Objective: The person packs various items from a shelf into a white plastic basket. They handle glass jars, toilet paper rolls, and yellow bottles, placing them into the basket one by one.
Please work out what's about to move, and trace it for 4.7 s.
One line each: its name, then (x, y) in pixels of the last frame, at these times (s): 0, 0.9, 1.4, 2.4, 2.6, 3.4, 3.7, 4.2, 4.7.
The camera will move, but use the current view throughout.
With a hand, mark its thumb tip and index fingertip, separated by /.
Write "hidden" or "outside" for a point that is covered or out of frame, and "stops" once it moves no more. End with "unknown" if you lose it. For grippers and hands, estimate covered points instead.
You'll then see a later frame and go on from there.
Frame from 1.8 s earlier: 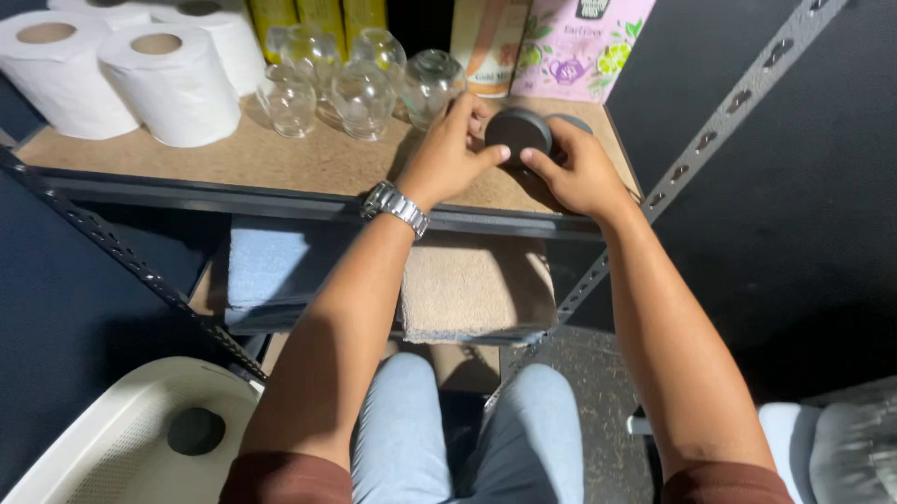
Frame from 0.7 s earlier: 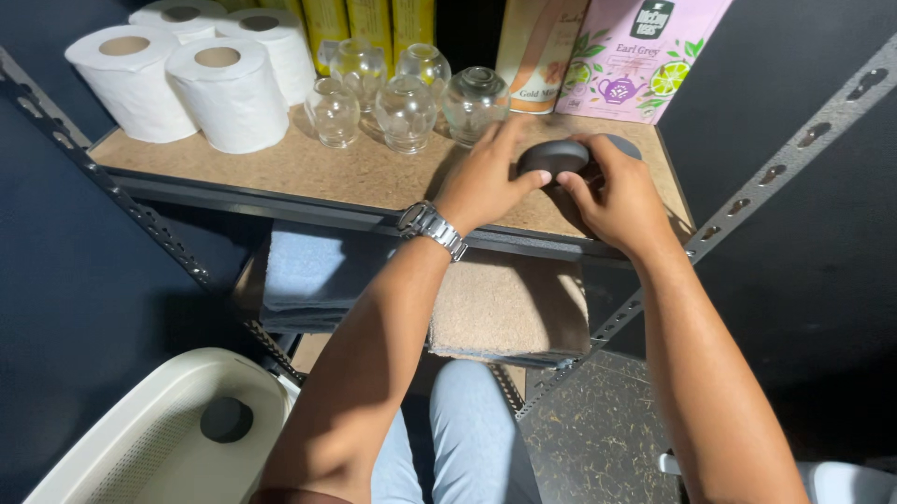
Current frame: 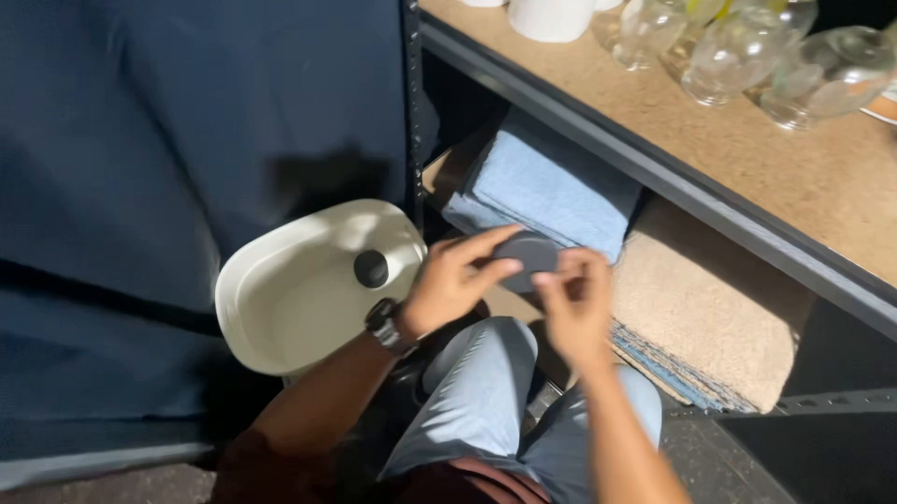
black round disc: (526, 260) (363, 260) (373, 256) (393, 262) stops
left hand: (522, 265)/(524, 222) (352, 254)/(350, 258) (388, 281)/(365, 242) (416, 248)/(388, 209) (522, 223)/(499, 166) (883, 245)/outside (892, 251)/outside (893, 253)/outside outside
right hand: (539, 269)/(564, 256) (393, 362)/(385, 322) (394, 363)/(385, 322) (740, 223)/(810, 172) outside outside (891, 206)/outside outside (886, 226)/outside

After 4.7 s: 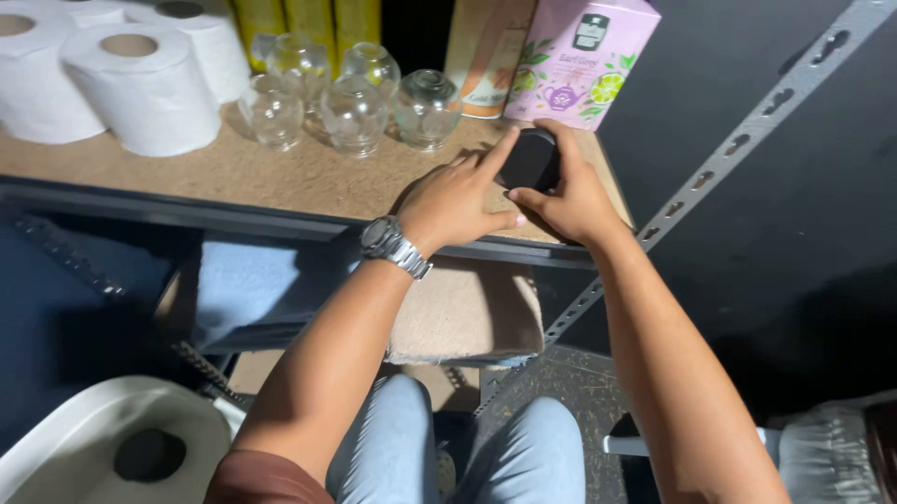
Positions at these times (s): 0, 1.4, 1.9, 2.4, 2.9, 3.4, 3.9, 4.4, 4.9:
black round disc: (530, 160) (142, 419) (129, 436) (140, 430) (130, 446) stops
left hand: (524, 220)/(513, 129) (167, 445)/(124, 386) (151, 450)/(104, 425) (164, 445)/(119, 421) (168, 418)/(100, 392) (264, 285)/(182, 229) (341, 148)/(281, 62) (320, 149)/(276, 86) (317, 148)/(248, 69)
right hand: (511, 197)/(534, 121) (158, 435)/(130, 387) (165, 497)/(165, 481) (158, 502)/(161, 483) (163, 499)/(145, 470) (323, 245)/(334, 190) (433, 189)/(444, 165) (434, 191)/(442, 168) (438, 207)/(442, 167)

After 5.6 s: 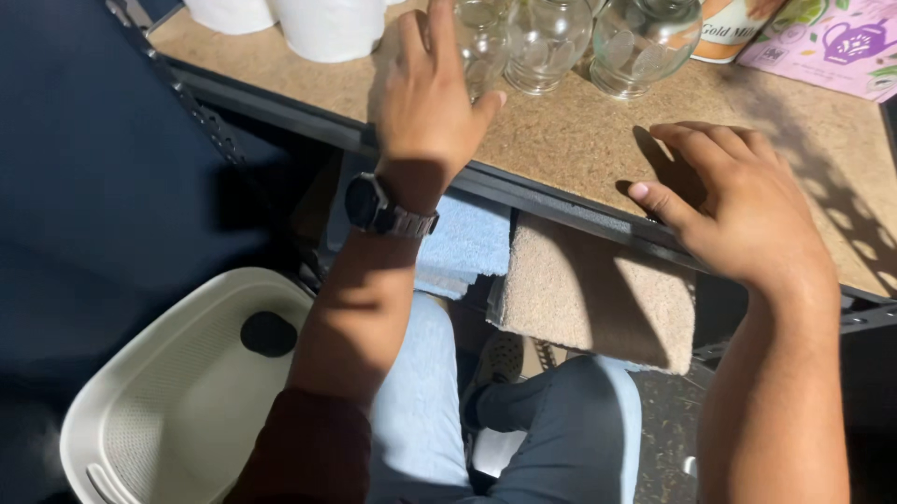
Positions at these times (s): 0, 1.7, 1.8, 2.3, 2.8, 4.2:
small round glass jar: (476, 49) (345, 202) (309, 259) (291, 356) (316, 360) (308, 356)
left hand: (500, 92)/outside (363, 238)/(298, 175) (312, 287)/(282, 221) (270, 361)/(278, 336) (313, 363)/(302, 357) (541, 119)/(537, 38)

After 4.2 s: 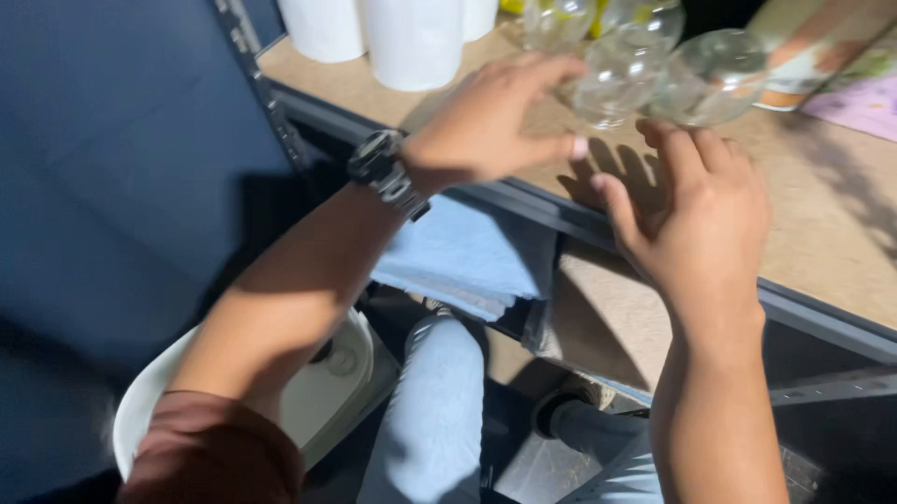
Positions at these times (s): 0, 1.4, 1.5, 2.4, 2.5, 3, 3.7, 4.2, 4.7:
round glass jar: (617, 78) (365, 250) (331, 284) (333, 358) (326, 358) (319, 352) (333, 334) stops
round glass jar: (556, 21) (556, 21) (556, 21) (556, 21) (556, 21) (556, 21) (556, 21) (556, 21) (524, 17)
left hand: (583, 148)/(583, 77) (389, 291)/(353, 203) (343, 319)/(311, 246) (320, 380)/(333, 393) (318, 371)/(321, 378) (332, 362)/(319, 366) (342, 394)/(321, 403) (417, 366)/(422, 322) (562, 66)/outside
right hand: (591, 178)/(638, 129) (367, 291)/(396, 221) (328, 314)/(341, 252) (321, 345)/(308, 332) (316, 337)/(310, 333) (317, 335)/(306, 329) (321, 327)/(328, 313) (417, 313)/(413, 273) (601, 176)/(650, 133)

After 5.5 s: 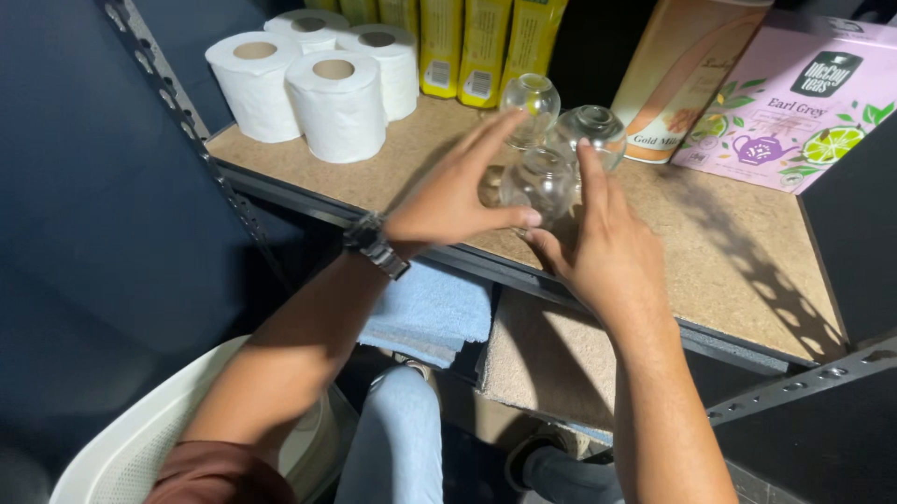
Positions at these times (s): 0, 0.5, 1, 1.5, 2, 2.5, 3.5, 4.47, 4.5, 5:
round glass jar: (540, 183) (539, 200) (436, 236) (218, 346) (261, 444) (292, 435) hidden hidden hidden hidden
round glass jar: (530, 108) (530, 108) (530, 108) (530, 108) (530, 108) (530, 108) (530, 108) (488, 116) (488, 116) (474, 158)
left hand: (540, 226)/(531, 112) (541, 241)/(547, 147) (424, 290)/(439, 197) (200, 346)/(212, 335) (254, 435)/(253, 428) (298, 447)/(290, 432) (289, 469)/(264, 469) (498, 154)/(488, 93) (496, 157)/(488, 94) (467, 199)/(476, 128)
right hand: (529, 233)/(582, 144) (533, 234)/(574, 162) (482, 270)/(475, 254) (232, 388)/(235, 313) (274, 471)/(266, 418) (279, 480)/(293, 460) (284, 471)/(304, 451) (550, 249)/(578, 213) (551, 249)/(579, 213) (553, 242)/(572, 217)

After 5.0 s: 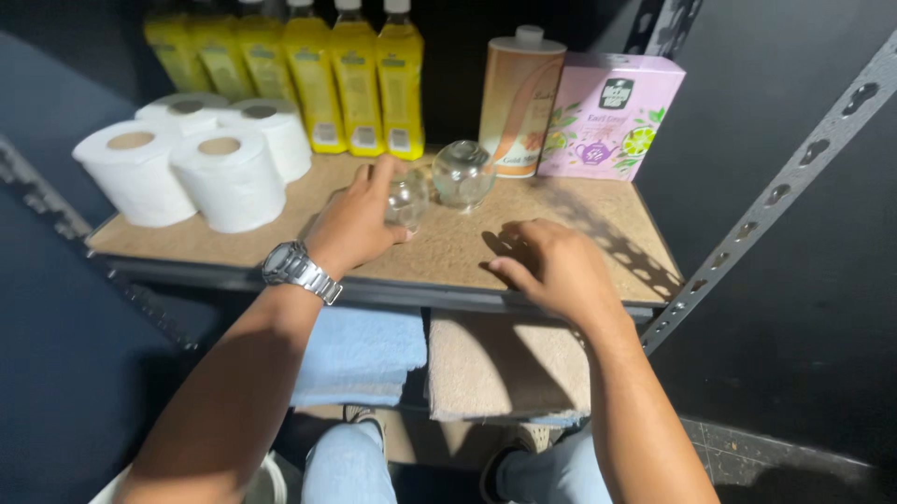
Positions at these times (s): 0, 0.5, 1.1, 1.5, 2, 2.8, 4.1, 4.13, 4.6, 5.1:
round glass jar: (404, 200) (271, 389) outside outside outside outside hidden hidden hidden hidden
large round glass jar: (462, 174) (462, 174) (462, 174) (462, 174) (462, 174) (462, 174) (507, 205) (507, 206) (490, 206) (487, 200)
left hand: (404, 240)/(398, 173) (272, 415)/(270, 323) outside outside outside outside (498, 199)/(495, 183) (498, 200)/(495, 180) (474, 168)/(469, 166) (487, 188)/(490, 161)
right hand: (494, 262)/(504, 235) (253, 432)/(275, 322) outside outside outside outside (488, 244)/(541, 175) (485, 245)/(539, 175) (520, 232)/(550, 160) (477, 242)/(520, 175)

